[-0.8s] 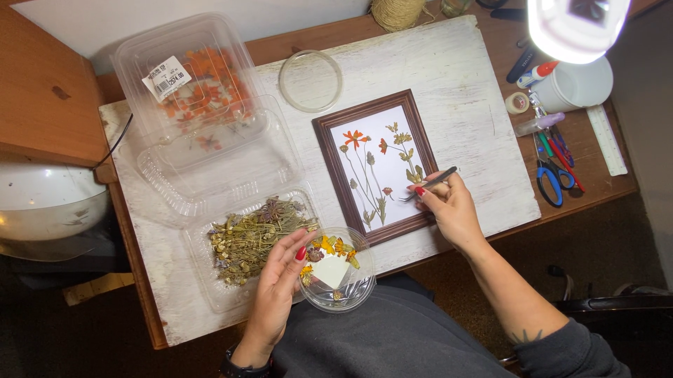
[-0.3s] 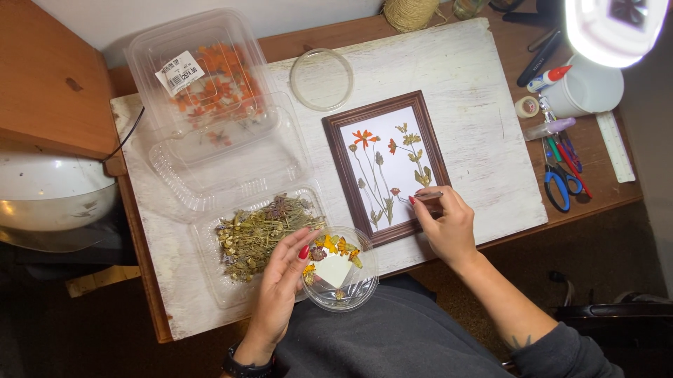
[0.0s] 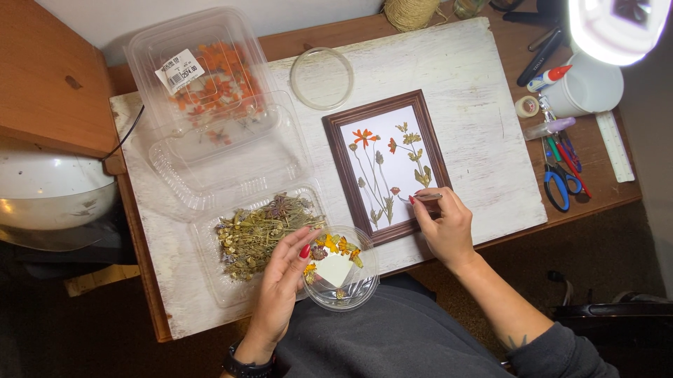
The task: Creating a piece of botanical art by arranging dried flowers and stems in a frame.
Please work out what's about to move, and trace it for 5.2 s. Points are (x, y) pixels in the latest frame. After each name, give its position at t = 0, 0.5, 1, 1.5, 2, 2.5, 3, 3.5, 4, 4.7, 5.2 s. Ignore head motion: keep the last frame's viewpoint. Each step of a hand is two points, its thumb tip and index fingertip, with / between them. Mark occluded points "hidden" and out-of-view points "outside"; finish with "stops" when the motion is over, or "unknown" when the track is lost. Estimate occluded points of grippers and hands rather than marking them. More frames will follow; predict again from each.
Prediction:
round clear plastic tub of dried flowers: (341, 269) (339, 271) (343, 273) (348, 258) (345, 262) (347, 266) (337, 251) (339, 250) (337, 247) (331, 251) (335, 253)
dark metal tweezers: (423, 197) (492, 162) (504, 159) (470, 165) (397, 220) (366, 224) (361, 217) (357, 211) (394, 200) (446, 179) (442, 174)
purplish-brown dried flower head: (319, 252) (317, 255) (322, 257) (320, 240) (319, 244) (322, 245) (312, 236) (316, 232) (355, 228) (409, 195) (408, 196)
right hand: (416, 201)/(420, 194) (478, 166)/(487, 160) (501, 158)/(501, 156) (469, 164)/(466, 161) (393, 234)/(388, 221) (360, 242)/(364, 229) (351, 230)/(356, 217) (346, 221)/(349, 215) (388, 208)/(390, 206) (438, 184)/(438, 181) (434, 180)/(437, 179)

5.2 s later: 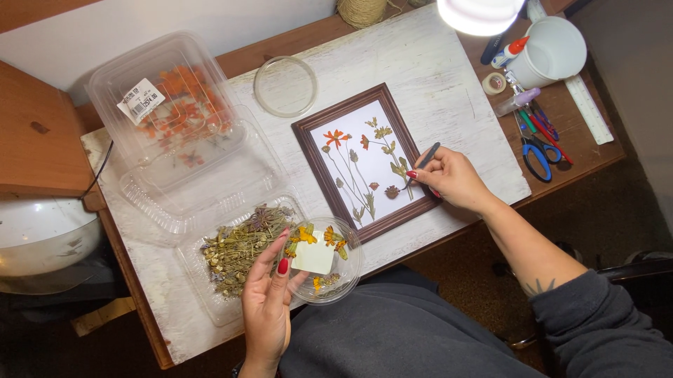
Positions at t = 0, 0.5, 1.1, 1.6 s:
dark metal tweezers: (421, 166) (408, 175) (386, 190) (363, 217)
purplish-brown dried flower head: (391, 192) (381, 204) (354, 234) (339, 258)
right hand: (413, 173)/(417, 171) (400, 183)/(403, 179) (379, 202)/(378, 197) (363, 227)/(361, 220)

